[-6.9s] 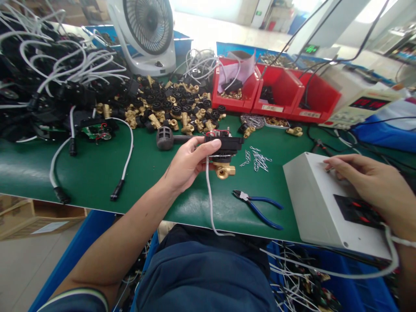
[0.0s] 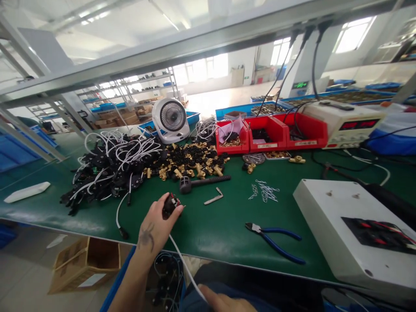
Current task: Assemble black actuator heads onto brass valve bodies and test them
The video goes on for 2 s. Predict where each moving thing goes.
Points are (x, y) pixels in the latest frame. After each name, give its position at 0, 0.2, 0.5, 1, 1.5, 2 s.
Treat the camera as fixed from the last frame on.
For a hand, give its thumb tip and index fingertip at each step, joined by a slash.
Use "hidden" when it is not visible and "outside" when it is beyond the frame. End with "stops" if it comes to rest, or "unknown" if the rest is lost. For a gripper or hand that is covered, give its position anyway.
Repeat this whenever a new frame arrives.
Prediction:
black actuator head with white cable: (171, 205) (184, 209) (183, 214) stops
white test cable with black connector: hidden outside outside (351, 294) (341, 275) (334, 276)
left hand: (180, 204)/(168, 194) (192, 212)/(188, 206) (247, 280)/(251, 275) (240, 253)/(241, 248) (245, 259)/(245, 252) (248, 264)/(247, 262)

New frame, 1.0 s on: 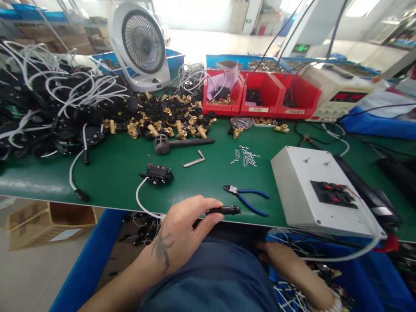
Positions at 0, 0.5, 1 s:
white test cable with black connector: (359, 260) (361, 245) (349, 244)
left hand: (220, 212)/(222, 208) (225, 217)/(225, 211) (226, 221)/(224, 218)

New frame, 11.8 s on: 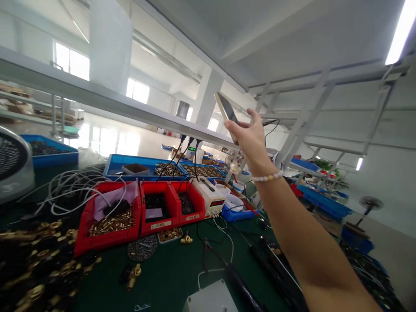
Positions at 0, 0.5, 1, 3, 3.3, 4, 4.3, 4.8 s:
right hand: (226, 126)/(247, 111) (204, 120)/(211, 121) (179, 184)/(182, 173) unknown

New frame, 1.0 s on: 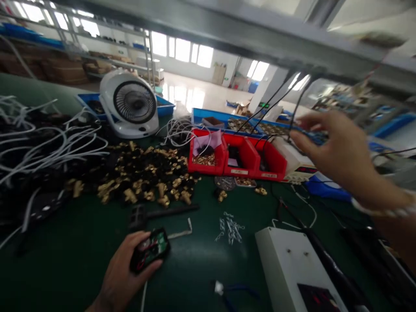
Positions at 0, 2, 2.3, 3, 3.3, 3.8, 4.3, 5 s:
black actuator head with white cable: (151, 250) (174, 288) (174, 288) (174, 288) (182, 287) (169, 250) (206, 287) (207, 285)
left hand: (157, 258)/(150, 237) (110, 232)/(113, 230) (128, 201)/(124, 196) outside (205, 304)/(188, 266) (180, 259)/(166, 257) (203, 282)/(204, 261) (196, 290)/(209, 261)

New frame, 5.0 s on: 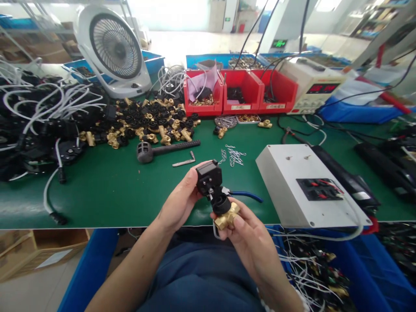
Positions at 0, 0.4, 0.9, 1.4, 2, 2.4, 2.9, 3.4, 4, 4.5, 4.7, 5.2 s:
black actuator head with white cable: (209, 179) (213, 186) (206, 187) (212, 189) (230, 194) (216, 193) (205, 186) stops
brass valve body with black collar: (225, 213) (223, 221) (216, 219) (219, 215) (237, 228) (223, 215) (210, 205) stops
blue-handled cutting pliers: (245, 196) (245, 196) (245, 196) (245, 196) (245, 196) (245, 196) (245, 196) (245, 196) (245, 196) (245, 196) (245, 196) (290, 163)
small metal retaining clip: hidden hidden hidden hidden hidden hidden hidden (212, 187) (206, 193) (203, 195) (208, 194) (208, 193)
left hand: (195, 167)/(210, 163) (206, 194)/(210, 162) (203, 194)/(202, 162) (213, 204)/(207, 166) (237, 232)/(220, 186) (223, 222)/(210, 188) (212, 212)/(200, 182) (216, 215)/(203, 181) stops
right hand: (231, 213)/(221, 200) (228, 218)/(217, 203) (212, 225)/(215, 202) (221, 213)/(216, 197) unknown

